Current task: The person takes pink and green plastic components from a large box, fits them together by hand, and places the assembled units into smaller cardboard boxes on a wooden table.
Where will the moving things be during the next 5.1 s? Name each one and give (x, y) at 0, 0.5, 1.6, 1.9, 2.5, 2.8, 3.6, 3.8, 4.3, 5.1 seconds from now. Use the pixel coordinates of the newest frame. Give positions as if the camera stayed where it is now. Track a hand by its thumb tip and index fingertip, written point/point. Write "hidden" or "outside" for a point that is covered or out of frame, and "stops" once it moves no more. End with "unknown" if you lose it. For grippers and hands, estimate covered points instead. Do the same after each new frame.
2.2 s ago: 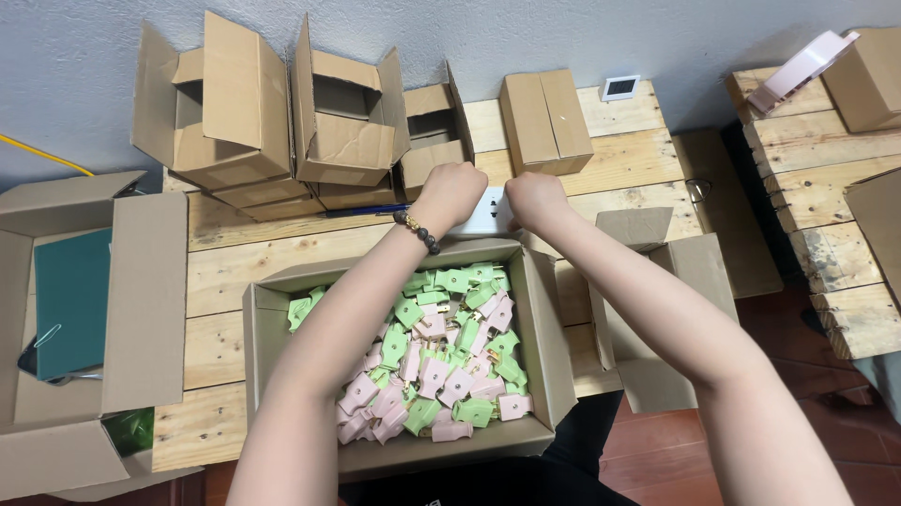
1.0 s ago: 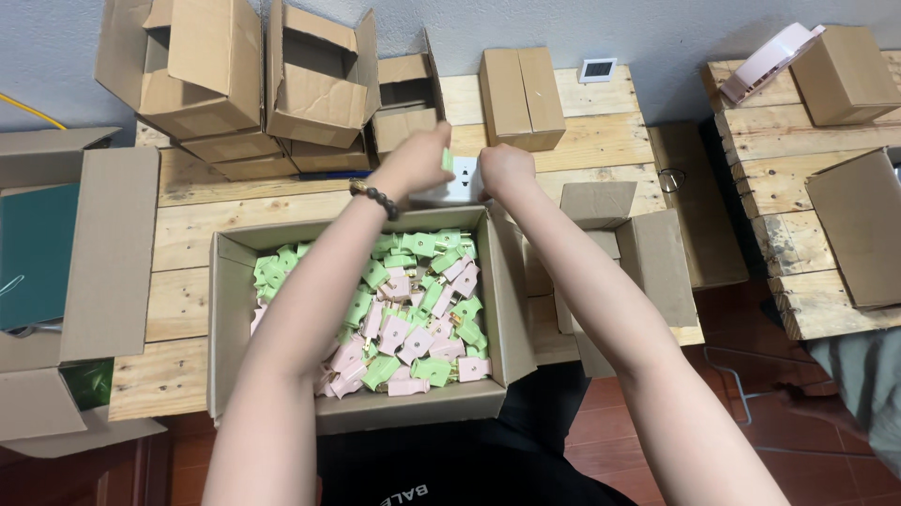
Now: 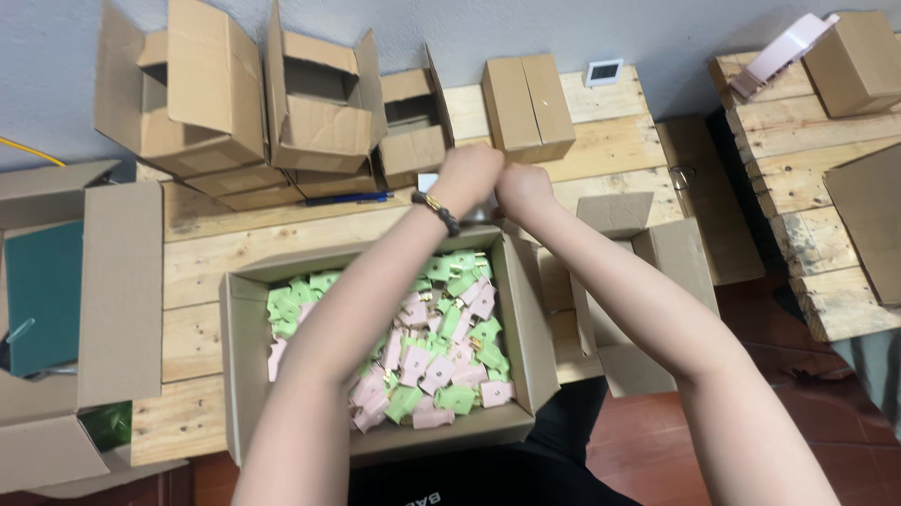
light green plastic plug: hidden hidden (507, 302) (606, 252) (596, 255) (599, 266) stops
left hand: (487, 167)/(487, 177) (478, 198)/(481, 182) (457, 347)/(465, 271) (425, 300)/(430, 249) (410, 267)/(416, 248) (380, 260)/(382, 247) (425, 259)/(422, 248) (440, 289)/(458, 283) (445, 306)/(438, 305) (469, 357)/(460, 300)
right hand: (493, 215)/(507, 195) (497, 217)/(510, 196) (521, 316)/(525, 279) (614, 265)/(614, 251) (603, 263)/(608, 245) (554, 288)/(574, 263) (585, 322)/(583, 271) (567, 328)/(578, 275) (443, 337)/(439, 284) (486, 324)/(516, 279)

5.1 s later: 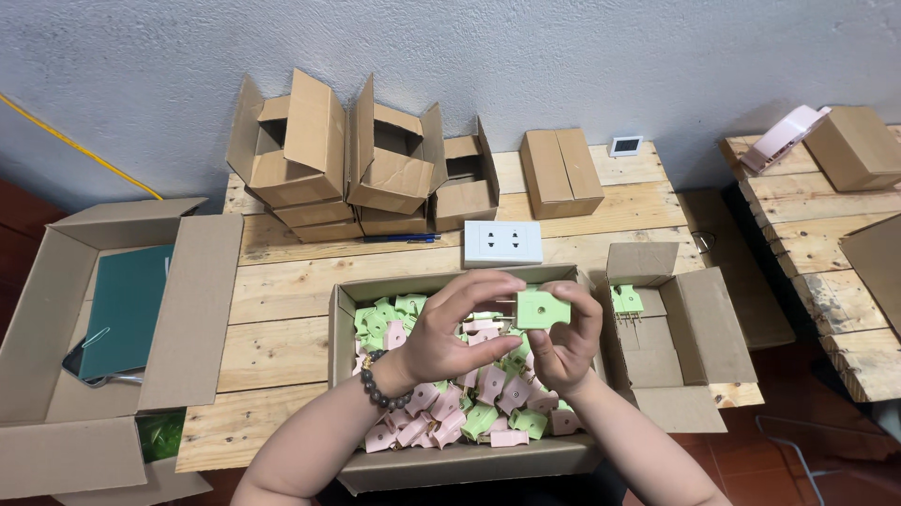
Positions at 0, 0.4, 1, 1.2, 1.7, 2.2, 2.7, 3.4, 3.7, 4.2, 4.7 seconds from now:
light green plastic plug: (541, 309) (530, 318) (532, 325) (529, 321) (510, 308) (525, 311) (528, 321) (514, 315) (515, 323) (527, 323) (517, 316)
left hand: (525, 341)/(520, 288) (509, 330)/(519, 298) (523, 348)/(520, 308) (522, 344)/(517, 307) (494, 315)/(499, 295) (520, 335)/(515, 298) (518, 344)/(518, 297) (517, 338)/(513, 296) (513, 332)/(519, 299) (517, 344)/(527, 308) (508, 326)/(521, 295)
right hand: (532, 330)/(559, 291) (519, 335)/(546, 303) (533, 346)/(542, 306) (536, 338)/(535, 302) (504, 325)/(516, 288) (525, 327)/(528, 291) (527, 341)/(536, 301) (531, 343)/(548, 290) (511, 344)/(522, 302) (528, 345)/(538, 298) (518, 335)/(536, 299)

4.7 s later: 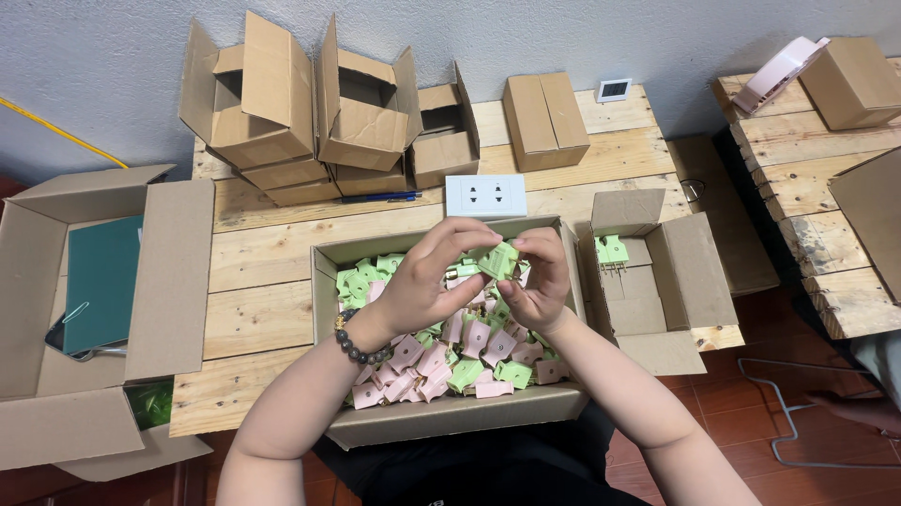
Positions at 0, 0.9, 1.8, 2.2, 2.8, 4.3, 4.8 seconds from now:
light green plastic plug: (498, 261) (498, 273) (496, 269) (494, 267) (487, 269) (489, 248) (474, 178)
left hand: (489, 271)/(500, 239) (495, 286)/(501, 253) (482, 275)/(495, 249) (492, 287)/(494, 244) (494, 280)/(493, 246) (492, 273)/(487, 224) (478, 189)/(472, 171)
right hand: (501, 281)/(519, 245) (517, 290)/(516, 267) (494, 291)/(523, 261) (500, 288)/(511, 245) (515, 284)/(517, 238) (505, 264)/(505, 237) (504, 194)/(502, 170)

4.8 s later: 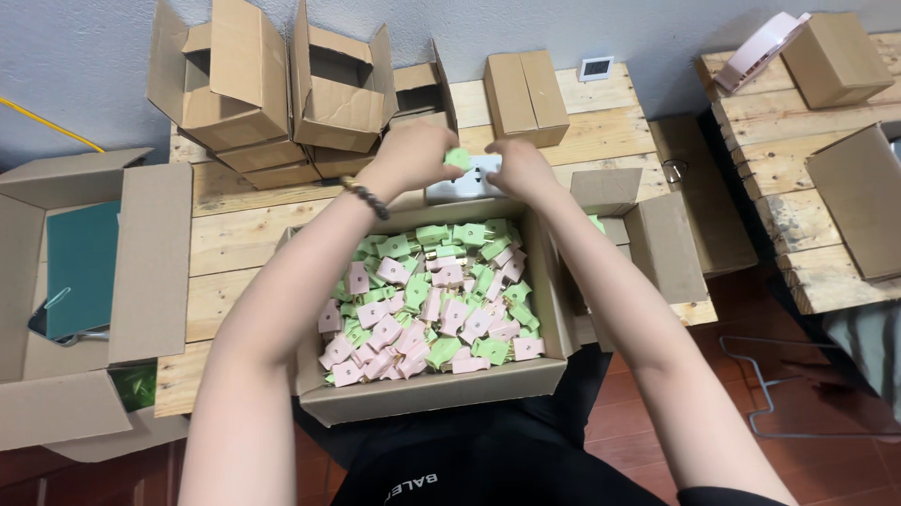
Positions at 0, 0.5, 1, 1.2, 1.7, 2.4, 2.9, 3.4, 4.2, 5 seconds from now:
light green plastic plug: (458, 159) hidden hidden hidden (474, 169) (459, 159) (446, 151) (448, 202) (605, 223) (605, 226)
left hand: (462, 169)/(456, 152) (448, 164)/(447, 156) (446, 159)/(448, 165) (462, 178)/(459, 152) (468, 171)/(474, 169) (477, 172)/(476, 149) (453, 174)/(456, 143) (448, 232)/(448, 173) (429, 210)/(437, 188) (431, 208)/(438, 199)
right hand: (490, 175)/(488, 151) (483, 191)/(491, 163) (483, 190)/(490, 167) (485, 198)/(494, 172) (485, 190)/(493, 172) (487, 177)/(495, 171) (479, 196)/(487, 164) (455, 218)/(456, 198) (613, 234)/(621, 222) (618, 242)/(612, 226)

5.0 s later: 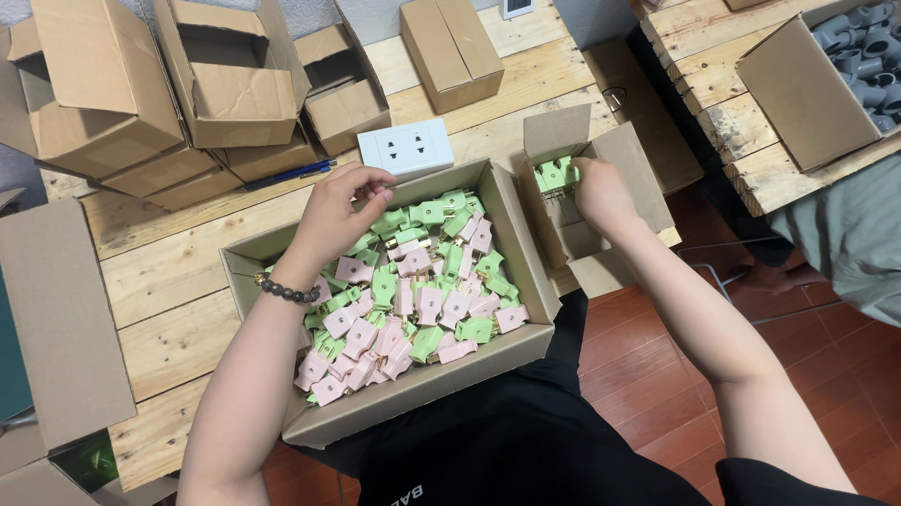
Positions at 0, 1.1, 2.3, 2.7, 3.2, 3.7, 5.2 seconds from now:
light green plastic plug: hidden hidden (436, 167) (438, 221) (433, 210) (433, 207) (421, 201)
left hand: (386, 193)/(392, 181) (387, 199)/(392, 188) (418, 234)/(394, 155) (426, 263)/(399, 205) (422, 247)/(396, 195) (424, 236)/(401, 187) (419, 234)/(386, 174)
right hand: (584, 185)/(574, 169) (407, 231)/(403, 221) (458, 169)/(450, 147) (477, 225)/(458, 178) (459, 226)/(446, 183) (454, 223)/(458, 171) (450, 216)/(440, 174)

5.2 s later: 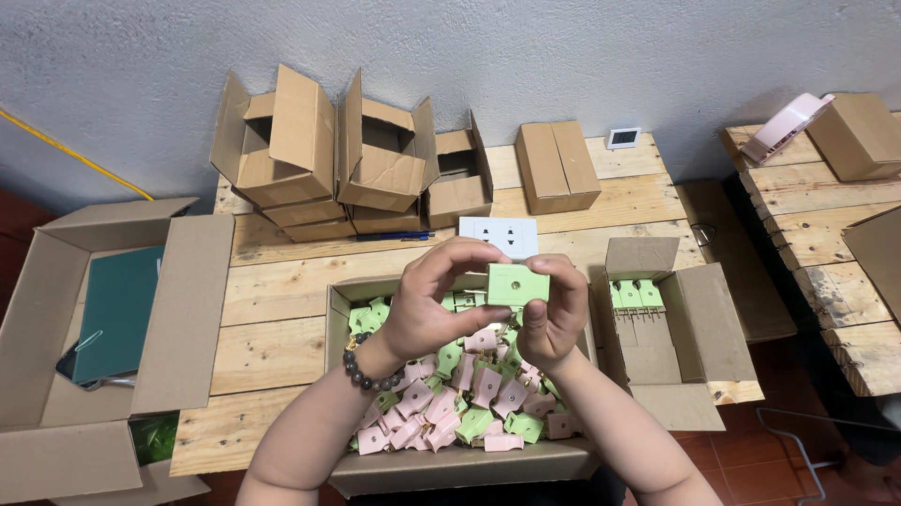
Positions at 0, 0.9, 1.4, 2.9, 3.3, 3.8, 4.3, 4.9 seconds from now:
light green plastic plug: (517, 285) (509, 281) (504, 289) (503, 274) (508, 280) (500, 291) (510, 277) (499, 276)
left hand: (511, 313)/(497, 257) (509, 299)/(506, 253) (510, 308)/(499, 268) (511, 303)/(504, 255) (514, 302)/(502, 261) (500, 296)/(492, 289) (495, 287)/(514, 296) (516, 297)/(502, 252)
right hand: (536, 304)/(535, 266) (521, 310)/(530, 243) (534, 302)/(526, 262) (492, 297)/(513, 253) (540, 295)/(536, 252) (522, 295)/(523, 299) (547, 291)/(533, 263) (528, 282)/(530, 248)

